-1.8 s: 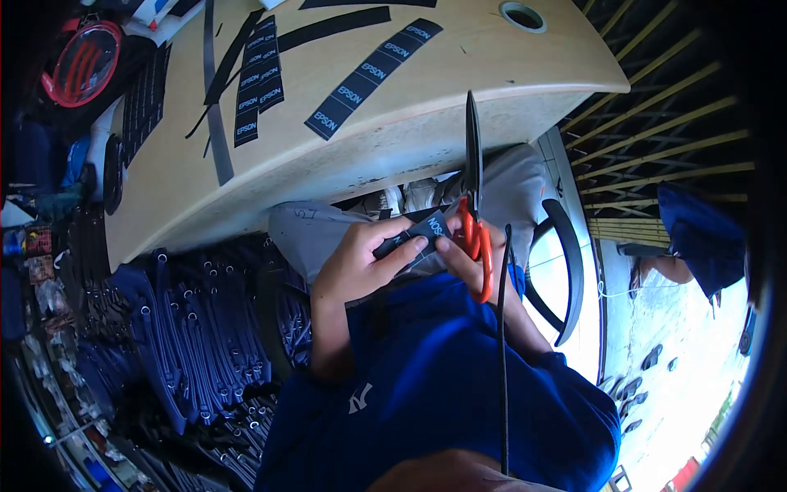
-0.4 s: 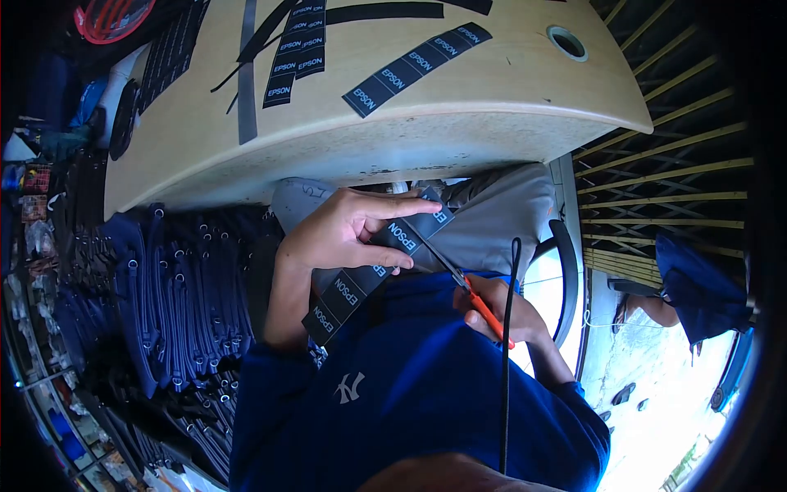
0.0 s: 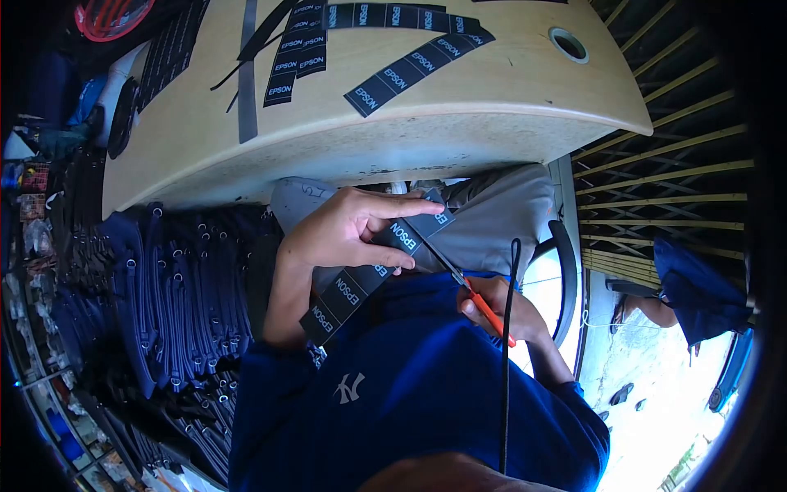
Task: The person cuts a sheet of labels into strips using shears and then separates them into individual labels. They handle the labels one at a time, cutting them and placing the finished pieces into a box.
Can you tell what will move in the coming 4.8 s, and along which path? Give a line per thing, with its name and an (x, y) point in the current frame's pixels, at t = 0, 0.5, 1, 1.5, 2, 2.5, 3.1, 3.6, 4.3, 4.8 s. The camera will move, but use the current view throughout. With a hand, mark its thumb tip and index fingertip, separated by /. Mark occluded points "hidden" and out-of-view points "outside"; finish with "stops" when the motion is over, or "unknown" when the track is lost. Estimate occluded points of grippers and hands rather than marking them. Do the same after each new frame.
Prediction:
orange-handled shears: (459, 278) (456, 269) (469, 258) (487, 248) (464, 179) (484, 179) (479, 230) (467, 280) (473, 277) (474, 277)
black EPSON label strip: (369, 271) (378, 249) (371, 55) outside (410, 126) (428, 203) (379, 208) (383, 222) (407, 246) (410, 243)
left hand: (406, 260)/(439, 208) (401, 245)/(430, 194) (407, 26)/outside outside (438, 146)/(427, 61) (441, 217)/(414, 142) (386, 228)/(389, 155) (382, 251)/(412, 185) (401, 271)/(443, 217) (409, 267)/(455, 215)
right hand: (458, 307)/(472, 311) (452, 299)/(478, 312) (467, 279)/(478, 302) (485, 273)/(486, 296) (433, 234)/(442, 220) (430, 223)/(447, 219) (469, 283)/(468, 266) (470, 326)/(467, 295) (478, 313)/(472, 300) (475, 310)/(479, 307)

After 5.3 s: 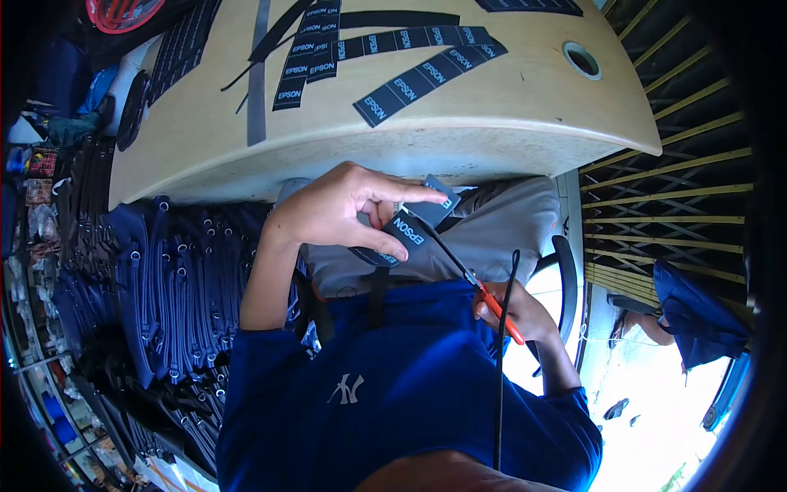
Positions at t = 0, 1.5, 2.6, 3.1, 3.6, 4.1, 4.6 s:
orange-handled shears: (471, 278) (500, 183) (462, 272) (464, 291) (464, 289) (464, 287) (463, 277)
black EPSON label strip: (400, 237) (441, 216) (366, 226) (368, 239) (390, 264) (398, 262) (385, 258)
left hand: (396, 260)/(438, 206) (443, 218)/(419, 151) (363, 248)/(381, 182) (363, 263)/(399, 203) (381, 284)/(426, 229) (390, 284)/(437, 230) (385, 262)/(426, 210)
right hand: (471, 309)/(487, 315) (444, 216)/(457, 208) (458, 318)/(453, 285) (470, 336)/(464, 314) (470, 332)/(465, 311) (466, 327)/(466, 315) (463, 313)/(483, 315)

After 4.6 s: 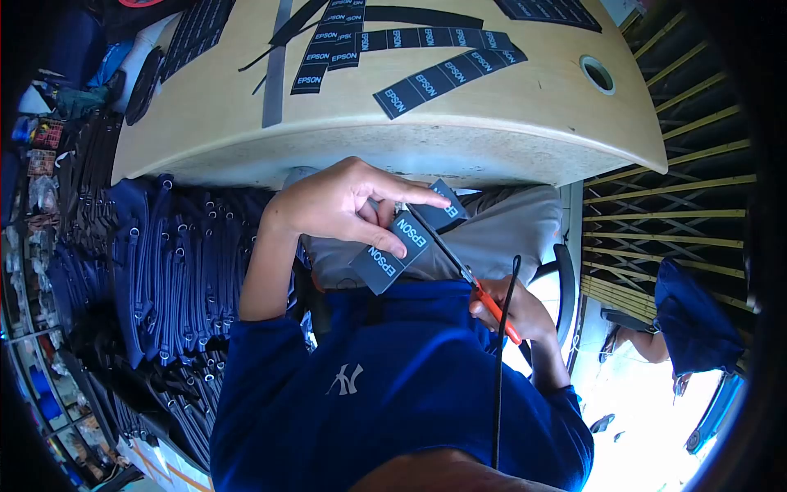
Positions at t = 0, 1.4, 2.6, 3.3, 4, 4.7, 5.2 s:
orange-handled shears: (469, 276) (507, 177) (507, 196) (462, 285) (454, 290) (457, 275) (488, 268)
black EPSON label strip: (396, 248) (438, 216) (436, 222) (377, 217) (403, 248) (390, 231) outside
left hand: (395, 253)/(441, 204) (424, 252)/(368, 123) (428, 249)/(427, 202) (366, 248)/(383, 191) (382, 277)/(421, 230) (374, 250)/(412, 198) outside
right hand: (466, 311)/(485, 315) (444, 215)/(462, 219) (443, 227)/(459, 226) (468, 344)/(461, 303) (463, 344)/(459, 315) (455, 311)/(482, 312) (487, 290)/(483, 307)

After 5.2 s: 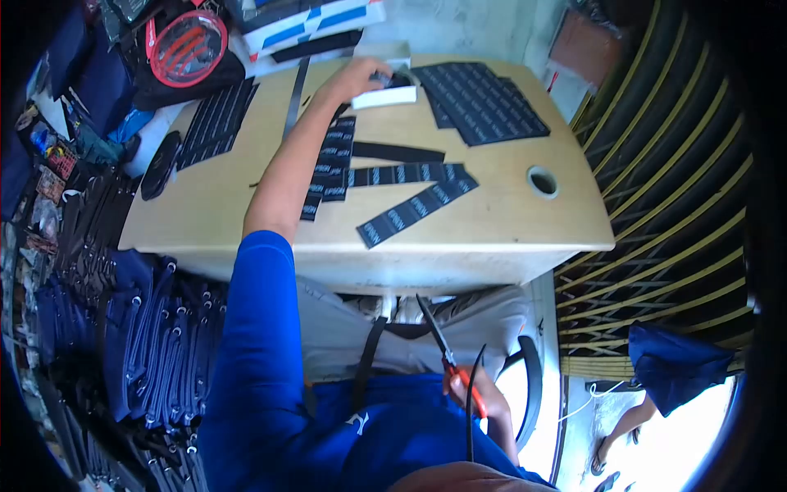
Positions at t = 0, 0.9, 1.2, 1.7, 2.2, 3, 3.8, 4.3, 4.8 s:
orange-handled shears: (449, 362) (448, 316) (472, 294) (443, 303) (428, 315) (446, 315) (438, 379) (435, 387) (434, 389)
black EPSON label strip: (418, 208) (435, 231) (408, 312) (376, 325) (390, 350) (391, 341) (374, 357) (378, 370) (375, 375)
left hand: (381, 88)/(388, 78) (404, 274)/(412, 264) (404, 349)/(418, 342) (385, 346)/(393, 312) (386, 339)/(388, 324) (395, 351)/(399, 321) (367, 371)/(392, 330) (371, 386)/(408, 351) (369, 385)/(406, 351)
right hand: (447, 378)/(447, 393) (436, 337)/(421, 347) (433, 311)/(433, 309) (403, 333)/(409, 330) (409, 345)/(401, 347) (403, 340)/(413, 335) (448, 429)/(440, 396) (441, 417)/(442, 407) (439, 413)/(458, 411)

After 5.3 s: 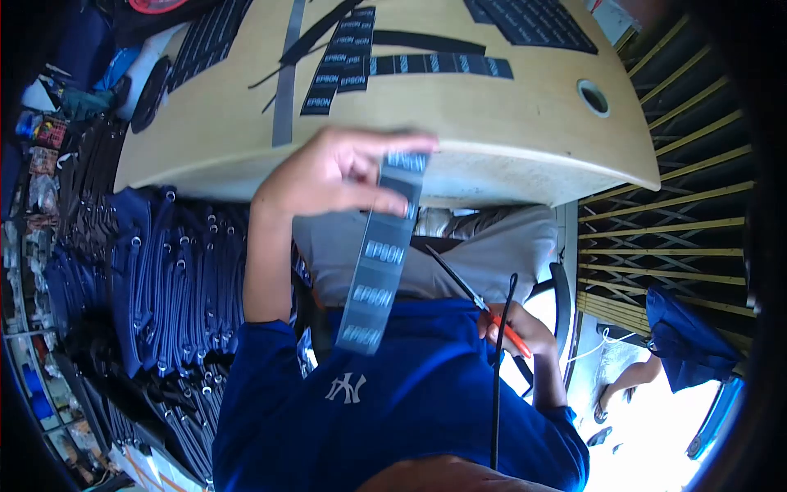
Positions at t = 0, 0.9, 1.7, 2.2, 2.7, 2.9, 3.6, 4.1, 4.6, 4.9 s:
orange-handled shears: (481, 304) (512, 244) (496, 199) (445, 279) (459, 298) (453, 299) (451, 294) (452, 285) (461, 282) (475, 286)
black EPSON label strip: (384, 250) (435, 42) (426, 221) (355, 261) (351, 278) (363, 284) (370, 286) (363, 268) (374, 36) outside
left hand: (399, 209)/(432, 146) (440, 47)/outside (423, 256)/(426, 204) (366, 258)/(377, 179) (357, 277)/(384, 205) (370, 291)/(403, 228) (380, 294)/(421, 238) (377, 272)/(416, 209) (395, 19)/outside outside
right hand: (481, 334)/(486, 337) (490, 267)/(483, 282) (431, 233)/(448, 230) (443, 354)/(441, 300) (469, 356)/(453, 306) (461, 349)/(451, 317) (450, 325)/(460, 324) (450, 315)/(469, 316) (468, 310)/(463, 319) (481, 308)/(470, 322)

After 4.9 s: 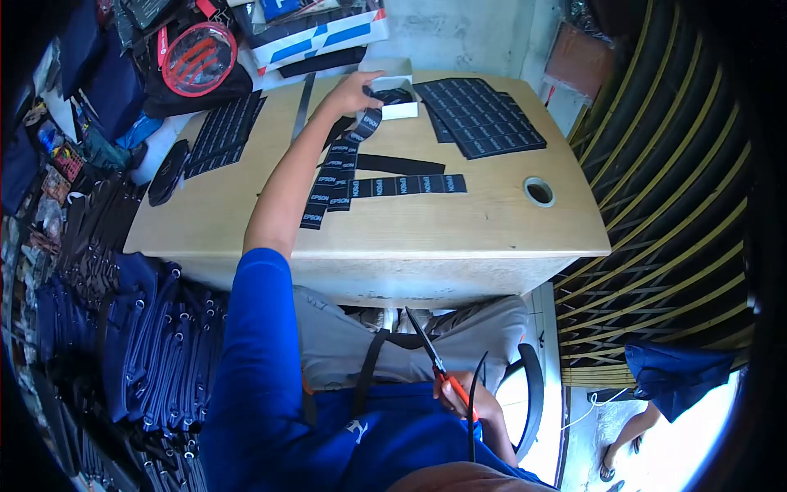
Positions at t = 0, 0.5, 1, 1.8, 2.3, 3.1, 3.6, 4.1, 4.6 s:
orange-handled shears: (439, 367) (459, 296) (461, 287) (426, 361) (428, 375) (428, 365) (428, 359) (451, 355) (440, 292)
black EPSON label strip: (366, 124) (397, 252) (401, 294) (357, 323) (369, 356) (362, 346) (359, 160) (374, 126) (393, 301)
left hand: (379, 107)/(384, 73) (404, 242)/(411, 173) (392, 309)/(392, 269) (353, 332)/(369, 289) (369, 367)/(399, 330) (368, 349)/(395, 312) (364, 158)/(367, 128) (383, 120)/(377, 79) (398, 299)/(385, 248)
right hand: (443, 382)/(438, 397) (432, 342)/(423, 319) (402, 312)/(414, 311) (430, 401)/(426, 373) (444, 413)/(433, 394) (428, 388)/(441, 394) (430, 378)/(437, 388) (459, 373)/(439, 388) (398, 325)/(408, 318)

